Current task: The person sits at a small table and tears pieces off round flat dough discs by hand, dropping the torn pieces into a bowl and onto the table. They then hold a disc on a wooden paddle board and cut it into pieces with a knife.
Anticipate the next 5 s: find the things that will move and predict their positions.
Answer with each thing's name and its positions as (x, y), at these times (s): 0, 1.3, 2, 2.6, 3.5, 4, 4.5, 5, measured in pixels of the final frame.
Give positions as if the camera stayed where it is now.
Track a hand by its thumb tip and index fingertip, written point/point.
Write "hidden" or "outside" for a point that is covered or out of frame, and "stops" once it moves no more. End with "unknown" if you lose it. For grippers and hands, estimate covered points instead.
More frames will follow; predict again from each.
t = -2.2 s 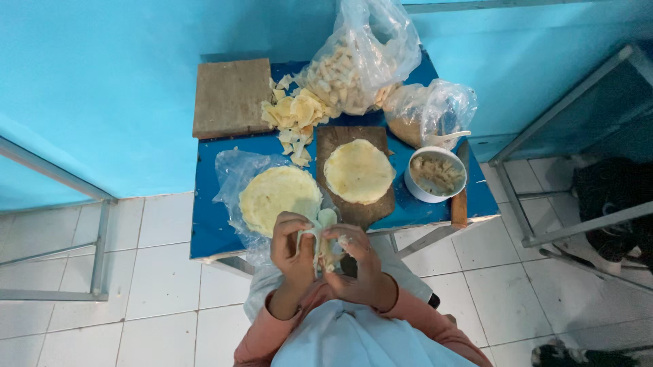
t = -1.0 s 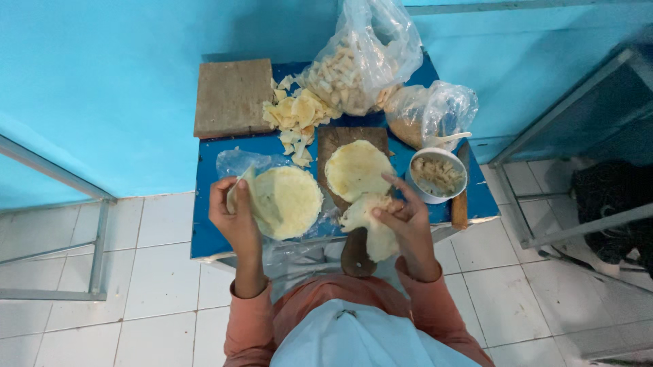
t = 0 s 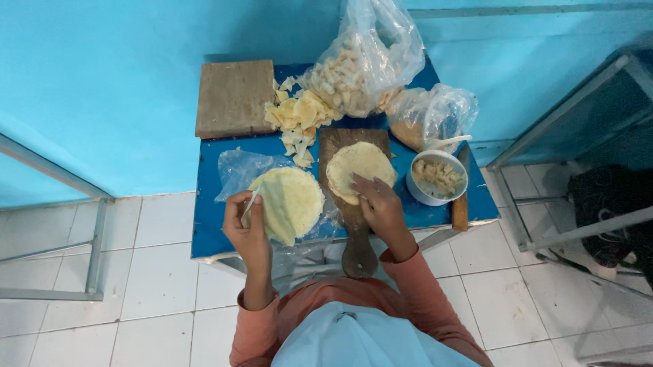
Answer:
thin round dough sheet: (271, 209) (357, 229) (353, 220) (339, 229) (352, 242) (357, 225) (342, 232) (344, 230)
left hand: (257, 197)/(255, 197) (341, 224)/(336, 216) (362, 243)/(345, 223) (327, 224)/(326, 221) (329, 230)/(325, 224) (336, 241)/(338, 227) (337, 224)/(337, 220) (336, 224)/(336, 222)
right hand: (361, 195)/(353, 183) (368, 214)/(387, 180) (377, 218)/(386, 184) (340, 251)/(369, 199) (360, 240)/(372, 193) (359, 204)/(369, 160) (344, 227)/(356, 193) (349, 222)/(363, 188)

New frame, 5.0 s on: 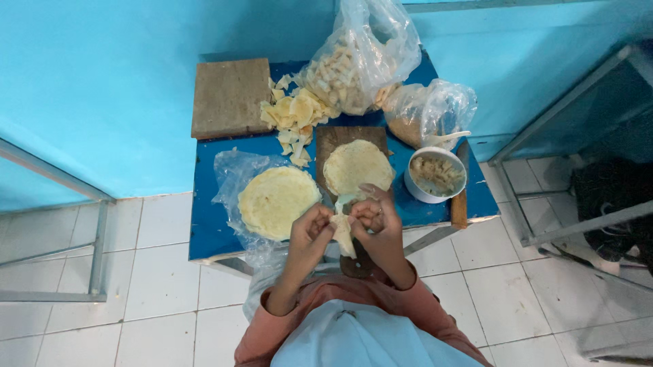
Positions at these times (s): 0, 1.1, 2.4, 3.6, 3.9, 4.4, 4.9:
left hand: (336, 223)/(336, 221) (333, 226)/(330, 215) (336, 220)/(335, 213) (328, 215)/(321, 213) (345, 222)/(330, 209) (326, 215)/(323, 213) (337, 217)/(329, 210)

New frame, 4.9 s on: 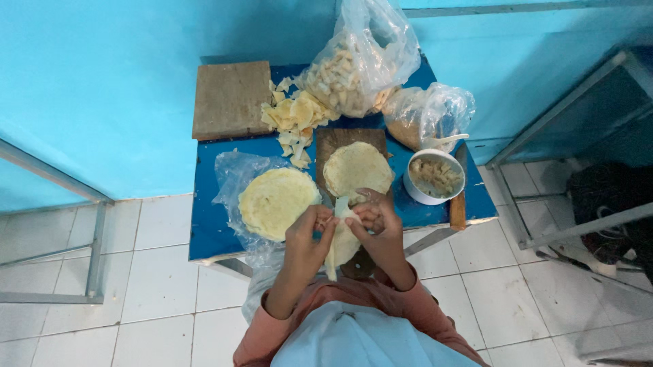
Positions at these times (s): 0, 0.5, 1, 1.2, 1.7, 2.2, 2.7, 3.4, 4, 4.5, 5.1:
thin round dough sheet: (341, 236) (355, 225) (344, 233) (354, 238) (349, 223) (348, 224) (344, 227) (343, 214) (339, 225) (339, 226) (333, 223)
left hand: (336, 218)/(328, 212) (346, 247)/(336, 240) (333, 216)/(335, 209) (350, 216)/(348, 202) (358, 227)/(338, 214) (338, 219)/(329, 222) (329, 214)/(320, 198) (301, 203)/(299, 204) (326, 207)/(323, 207) (335, 219)/(331, 210) (316, 208)/(311, 207)
right hand: (348, 221)/(360, 192) (370, 212)/(382, 189) (357, 237)/(373, 193) (352, 227)/(360, 188) (355, 226)/(374, 197) (354, 231)/(370, 190) (359, 218)/(371, 188) (381, 200)/(398, 173) (336, 221)/(351, 182) (347, 212)/(358, 196) (340, 218)/(357, 182)

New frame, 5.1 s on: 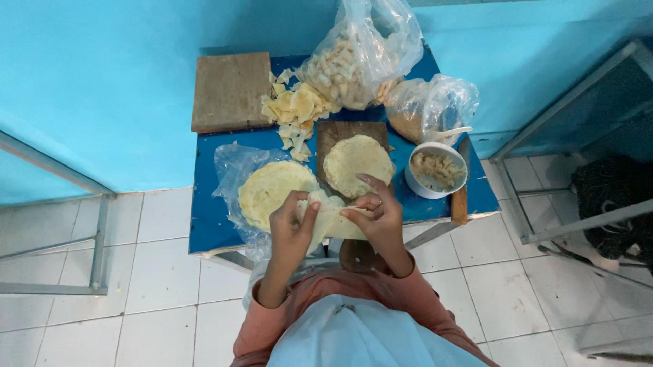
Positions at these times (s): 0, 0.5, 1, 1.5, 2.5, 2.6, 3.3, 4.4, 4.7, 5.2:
thin round dough sheet: (334, 217) (352, 217) (370, 211) (355, 167) (357, 164) (356, 162) (357, 183) (366, 185) (360, 152) (359, 162)
thin round dough sheet: hidden (297, 208) (237, 201) (252, 203) (256, 204) (256, 204) (281, 198) stops
left hand: (317, 202)/(312, 201) (276, 193)/(275, 190) (221, 198)/(220, 191) (237, 197)/(237, 192) (243, 197)/(244, 195) (243, 197)/(243, 195) (359, 202)/(338, 168) (352, 196)/(350, 184) (347, 142)/(340, 135) (340, 172)/(343, 170)
right hand: (341, 212)/(358, 176) (358, 206)/(372, 173) (373, 196)/(383, 167) (361, 144)/(360, 120) (372, 181)/(363, 158) (373, 171)/(365, 149) (366, 161)/(365, 135) (382, 168)/(373, 142) (385, 120)/(386, 100) (381, 180)/(373, 164)

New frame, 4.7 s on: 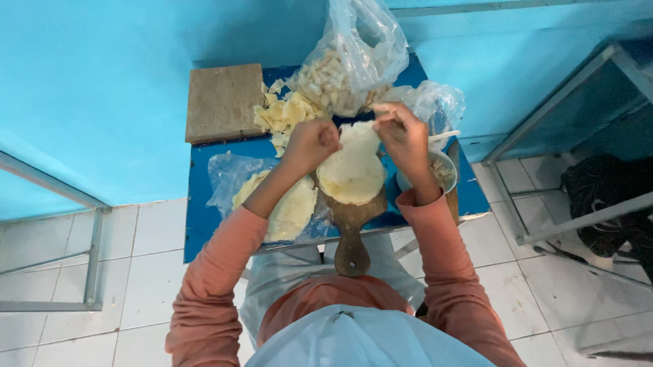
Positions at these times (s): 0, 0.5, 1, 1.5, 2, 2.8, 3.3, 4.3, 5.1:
thin round dough sheet: (353, 158) (353, 169) (352, 172) (350, 173) (349, 178) (349, 175) (358, 169) hidden hidden
thin round dough sheet: (280, 206) (280, 206) (280, 206) (280, 206) (280, 206) (281, 205) (283, 205) (351, 173) (348, 172)
left hand: (341, 149)/(334, 142) (334, 178)/(337, 177) (303, 170)/(304, 168) (302, 176)/(302, 165) (328, 164)/(327, 159) (296, 180)/(298, 170) (304, 180)/(300, 166) (333, 161)/(331, 139) (274, 180)/(272, 170)
right hand: (377, 126)/(377, 107) (375, 186)/(367, 170) (381, 192)/(369, 174) (343, 169)/(328, 147) (348, 160)/(333, 138) (337, 167)/(329, 148) (307, 188)/(304, 150) (373, 149)/(369, 120) (351, 193)/(341, 165)

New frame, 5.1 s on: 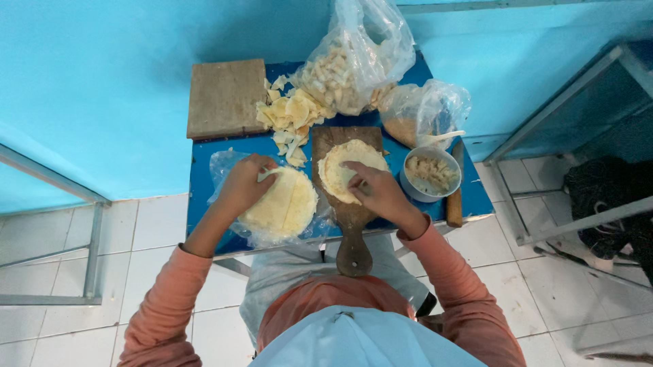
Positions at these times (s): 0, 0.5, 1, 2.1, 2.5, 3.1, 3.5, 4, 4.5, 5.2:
thin round dough sheet: (280, 201) (283, 202) (285, 201) (353, 168) (353, 173) (350, 165) stops
left hand: (275, 177)/(273, 167) (275, 186)/(271, 176) (294, 186)/(288, 178) (328, 188)/(330, 187) (324, 199)/(325, 193) (255, 205)/(255, 200) (251, 212)/(252, 207) (247, 209)/(249, 204) (300, 232)/(288, 209) (298, 226)/(293, 218)
right hand: (353, 191)/(343, 163) (357, 183)/(352, 161) (335, 199)/(332, 170) (373, 187)/(367, 169) (386, 194)/(380, 173) outside/(453, 314) outside/(438, 310) (502, 327)/(425, 267) (475, 247)/(396, 210) (327, 223)/(323, 213)

